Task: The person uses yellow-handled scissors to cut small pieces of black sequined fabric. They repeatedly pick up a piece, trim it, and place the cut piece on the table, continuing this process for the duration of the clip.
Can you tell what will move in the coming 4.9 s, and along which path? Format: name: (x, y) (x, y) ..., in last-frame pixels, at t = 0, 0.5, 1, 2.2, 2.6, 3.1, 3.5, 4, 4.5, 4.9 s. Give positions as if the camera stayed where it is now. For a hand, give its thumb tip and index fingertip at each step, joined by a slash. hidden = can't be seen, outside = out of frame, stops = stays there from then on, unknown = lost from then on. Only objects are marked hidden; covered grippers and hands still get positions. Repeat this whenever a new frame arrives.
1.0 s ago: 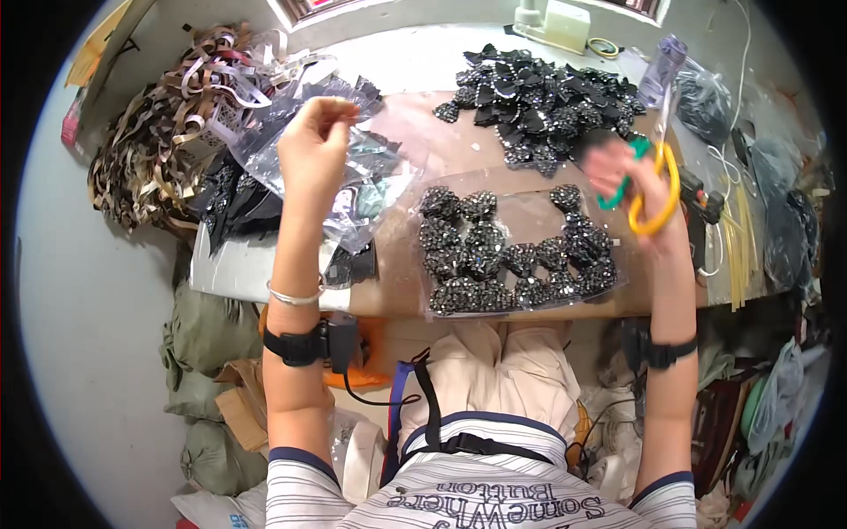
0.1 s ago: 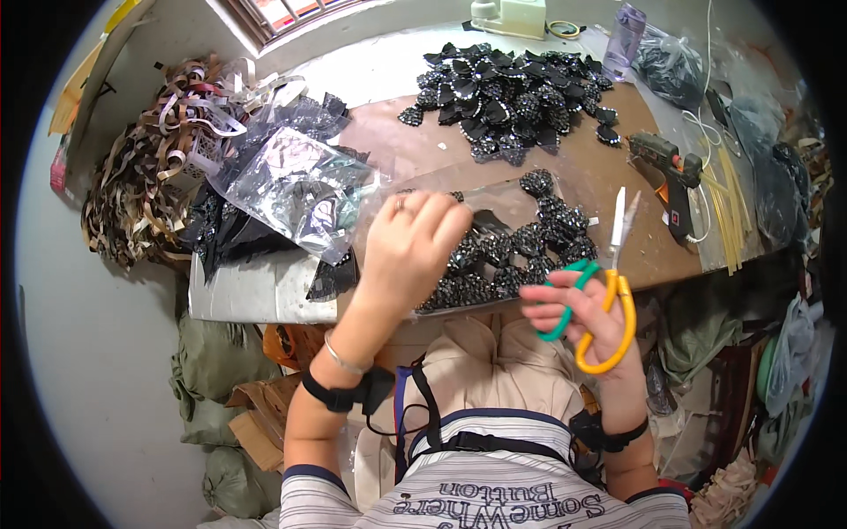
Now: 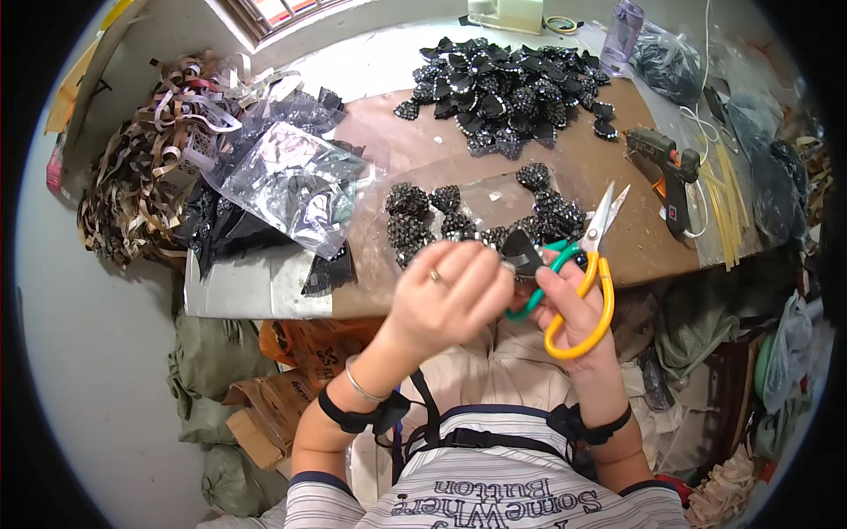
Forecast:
scissors with yellow and green handles: (588, 259) (607, 262) (646, 200) (604, 252) (606, 258) (578, 181) (557, 258) (549, 259) (555, 263) (550, 282)
black sequined bow: (516, 257) (522, 282) (578, 207) hidden hidden hidden hidden hidden hidden hidden
black sequined bow: (450, 212) (450, 212) (450, 212) (541, 271) (522, 279) (508, 219) (446, 190) (466, 212) (477, 222) (473, 210)
left hand: (487, 276)/(500, 260) (506, 306)/(490, 292) (330, 226)/(328, 216) (514, 294)/(516, 268) (498, 287)/(488, 264) (480, 227)/(470, 221) (438, 209)/(424, 214) (453, 237)/(438, 236) (466, 246)/(450, 244) (455, 228)/(445, 227)
right hand: (546, 278)/(537, 254) (550, 282)/(561, 257) (602, 198)/(618, 182) (554, 277)/(556, 248) (545, 293)/(552, 254) (528, 219)/(537, 189) (543, 262)/(560, 253) (554, 282)/(571, 263) (556, 281)/(575, 268) (543, 314)/(566, 318)

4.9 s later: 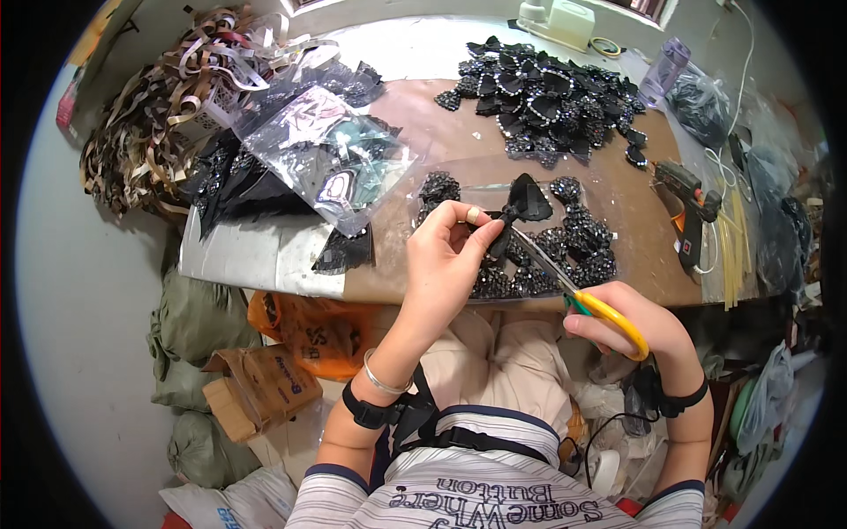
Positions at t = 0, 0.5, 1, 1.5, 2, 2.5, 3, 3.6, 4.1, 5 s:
scissors with yellow and green handles: (578, 294) (580, 288) (576, 285) (625, 263) (639, 322) (654, 316) (640, 267) (629, 268) (595, 311) (599, 302)
black sequined bow: (513, 212) (517, 217) (517, 220) (472, 130) hidden hidden hidden hidden hidden hidden
black sequined bow: (570, 198) (570, 198) (570, 198) (570, 198) (570, 198) (564, 156) (587, 267) (562, 281) (543, 231) (546, 249)
left hand: (496, 226)/(485, 223) (499, 231)/(491, 232) (496, 233)/(489, 233) (444, 130)/(433, 127) (529, 164)/(536, 167) (544, 185)/(541, 176) (554, 276)/(554, 262) (531, 283)/(525, 274) (522, 251)/(514, 244) (527, 269)/(513, 264)
right hand: (569, 324)/(587, 331) (571, 319)/(581, 336) (568, 316)/(582, 334) (601, 282)/(597, 291) (613, 330)/(607, 334) (630, 321)/(616, 316) (602, 278)/(604, 251) (592, 277)/(589, 255) (590, 329)/(606, 322) (599, 320)/(616, 304)

